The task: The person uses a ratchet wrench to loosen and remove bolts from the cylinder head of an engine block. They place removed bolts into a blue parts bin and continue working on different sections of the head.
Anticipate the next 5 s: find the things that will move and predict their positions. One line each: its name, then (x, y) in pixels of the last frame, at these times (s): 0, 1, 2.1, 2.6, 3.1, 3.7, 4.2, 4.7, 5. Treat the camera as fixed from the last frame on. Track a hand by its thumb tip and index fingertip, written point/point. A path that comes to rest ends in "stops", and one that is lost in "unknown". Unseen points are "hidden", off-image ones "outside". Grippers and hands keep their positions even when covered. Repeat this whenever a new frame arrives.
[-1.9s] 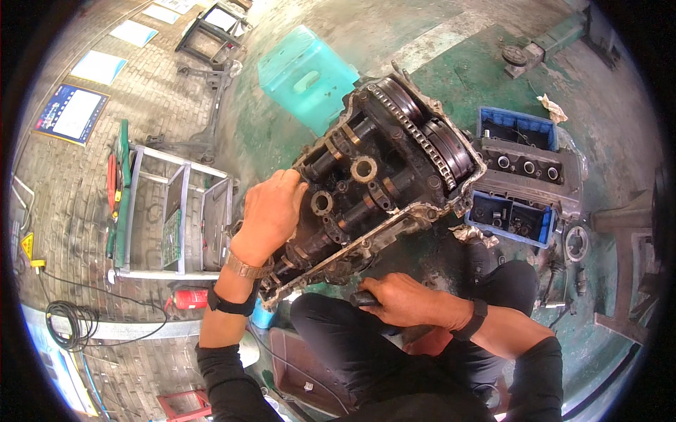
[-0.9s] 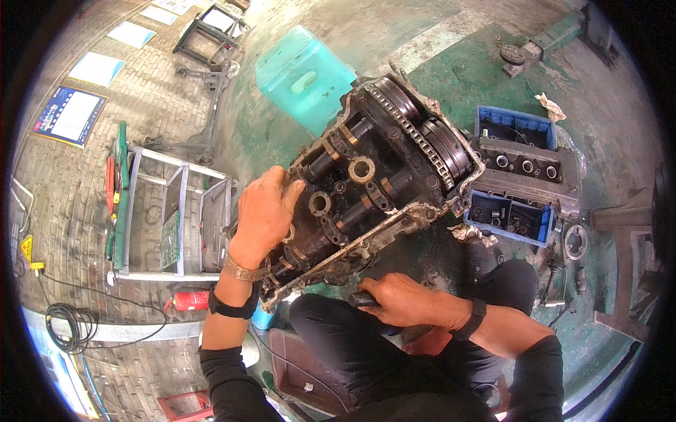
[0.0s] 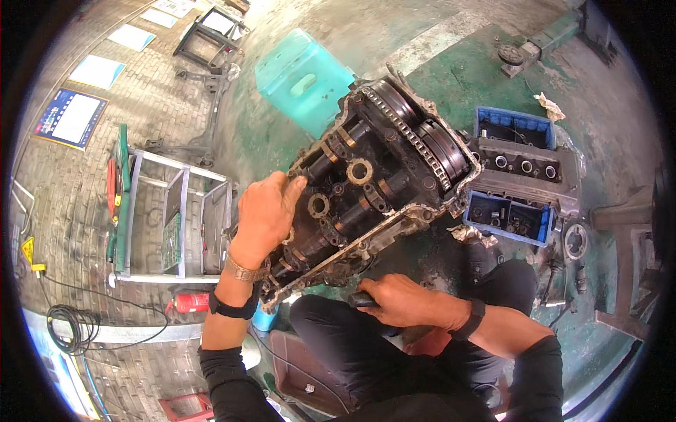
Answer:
ratchet wrench with black grip: (362, 301) (364, 299) (394, 261) (401, 266) (404, 266) (408, 254) (406, 255) (422, 256) (421, 270)
long steel bolt: hidden hidden (344, 249) (394, 257) (395, 254) (325, 253) (332, 260) (364, 262) (364, 270)
left hand: (298, 184)/(285, 190) (292, 181)/(275, 195) (345, 259)/(337, 243) (380, 266)/(374, 256) (378, 268)/(369, 255) (298, 254)/(315, 242) (301, 257)/(316, 247) (358, 273)/(353, 261) (360, 280)/(352, 266)
right hand: (363, 309)/(367, 295) (363, 309)/(367, 293) (376, 278)/(382, 272) (373, 276)/(366, 267) (374, 275)/(379, 272) (384, 267)/(387, 264) (383, 268)/(384, 266) (394, 266)/(396, 247) (388, 281)/(386, 254)

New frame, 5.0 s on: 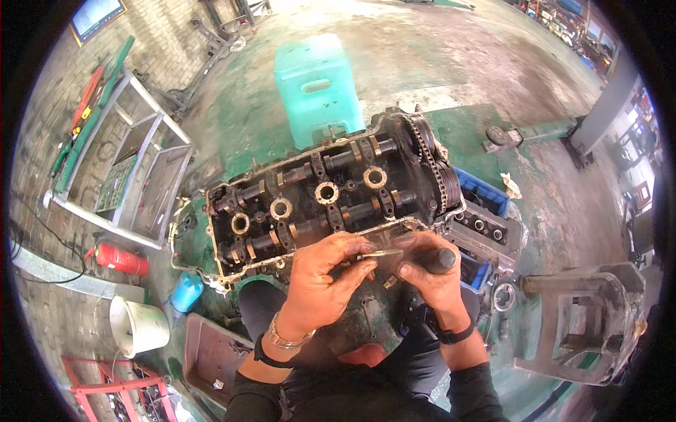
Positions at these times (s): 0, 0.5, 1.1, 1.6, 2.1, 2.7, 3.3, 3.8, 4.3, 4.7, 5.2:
ratchet wrench with black grip: (425, 264) (443, 265) (530, 266) (473, 344) (448, 349) (447, 346) (438, 350) (438, 347) (441, 341) (430, 320) (432, 323)
long steel bolt: (379, 254) (399, 255) (509, 244) (457, 333) hidden hidden hidden hidden hidden hidden hidden
left hand: (370, 264)/(371, 248) (372, 272)/(369, 244) (220, 225)/(217, 218) (220, 218)/(212, 214) (214, 208)/(199, 210) (194, 215)/(181, 216) (194, 215)/(179, 215) (198, 213)/(183, 212) stops
right hand: (393, 269)/(397, 246) (407, 261)/(414, 250) (514, 253)/(519, 248) (459, 337)/(461, 337) (441, 343)/(442, 343) (440, 339)/(441, 340) (433, 344)/(433, 345) (434, 343)/(434, 344) (437, 336)/(443, 337) (425, 318)/(439, 312) (427, 323)/(441, 319)

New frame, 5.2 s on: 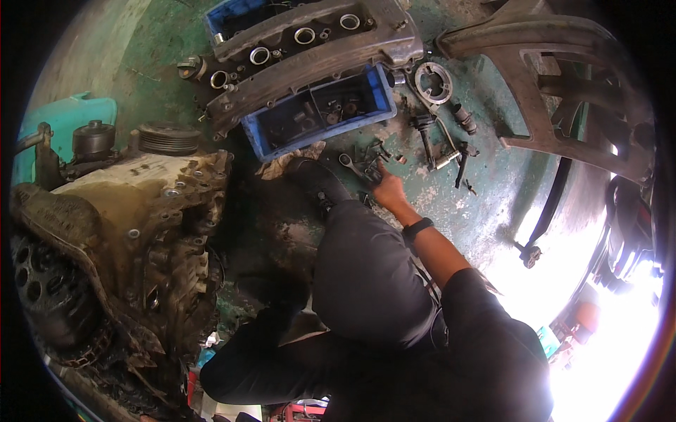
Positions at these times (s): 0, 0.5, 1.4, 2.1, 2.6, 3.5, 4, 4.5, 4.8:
ratchet wrench with black grip: (374, 177) (384, 205) (396, 183) (408, 163) (342, 53) (371, 58) (432, 61) outside hidden
left hand: (142, 410)/(142, 412) (141, 410)/(140, 411) (140, 413)/(143, 414) (147, 411)/(147, 411) (148, 409)/(147, 408) (148, 407)/(148, 405) (151, 396)/(149, 397) (144, 402)/(143, 396) (123, 416)/(117, 403)
right hand: (368, 185)/(379, 162) (377, 206)/(382, 197) (387, 183)/(397, 180) (399, 164)/(407, 163) (332, 57)/(342, 57) (352, 58)/(363, 59) (410, 48)/(402, 46) unknown

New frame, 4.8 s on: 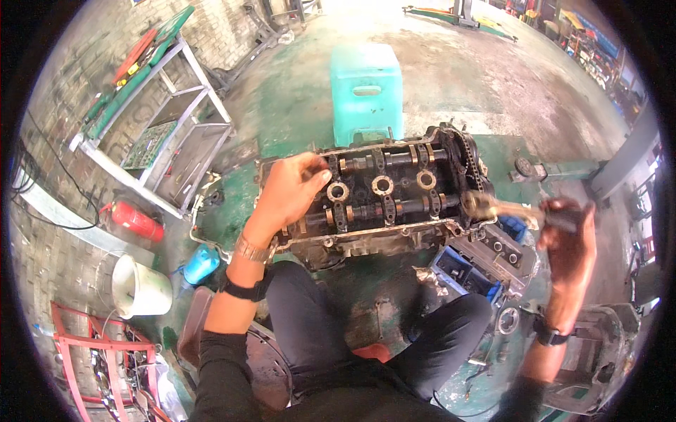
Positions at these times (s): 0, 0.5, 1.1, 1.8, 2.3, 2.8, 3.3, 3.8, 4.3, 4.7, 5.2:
ratchet wrench with black grip: (525, 212) (451, 153) (397, 172) (391, 177) (392, 175) (398, 183) (402, 186) (404, 177) (409, 172) (413, 173) (417, 174)
left hand: (328, 174)/(323, 170) (357, 142)/(359, 142) (365, 138)/(367, 136) (392, 137)/(392, 131) (391, 136)/(390, 137) (392, 135)/(391, 135) (393, 133)/(393, 139) (393, 136)/(396, 139) (395, 135)/(399, 137) (404, 126)/(405, 130) (398, 135)/(403, 137)
right hand: (589, 204)/(555, 201) (473, 153)/(462, 147) (400, 207)/(390, 182) (393, 225)/(378, 197) (390, 235)/(389, 208) (392, 223)/(395, 205) (396, 216)/(398, 191) (402, 212)/(405, 182) (408, 209)/(406, 176) (410, 208)/(409, 179) (420, 210)/(413, 179)

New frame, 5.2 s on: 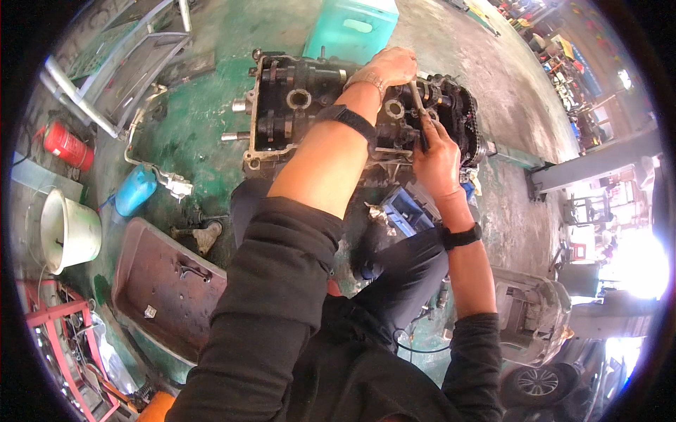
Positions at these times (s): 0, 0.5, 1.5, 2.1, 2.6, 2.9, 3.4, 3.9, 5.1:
ratchet wrench with black grip: (420, 111) (439, 96) (393, 38) (384, 95) (420, 111) (414, 101) (445, 141) (410, 126) (416, 126)
left hand: (409, 71)/(409, 74) (410, 64)/(403, 73) (409, 65)/(392, 76) (347, 164)/(342, 165) (358, 99)/(354, 102) (362, 85)/(358, 88) (381, 78)/(384, 69) (361, 58)/(355, 54) (351, 41)/(331, 33)
right hand: (421, 143)/(423, 114) (447, 123)/(456, 98) (380, 25)/(376, 2) (349, 145)/(343, 134) (432, 159)/(431, 142) (419, 129)/(422, 118) (424, 156)/(425, 159) (402, 153)/(409, 153) (404, 156)/(406, 156)

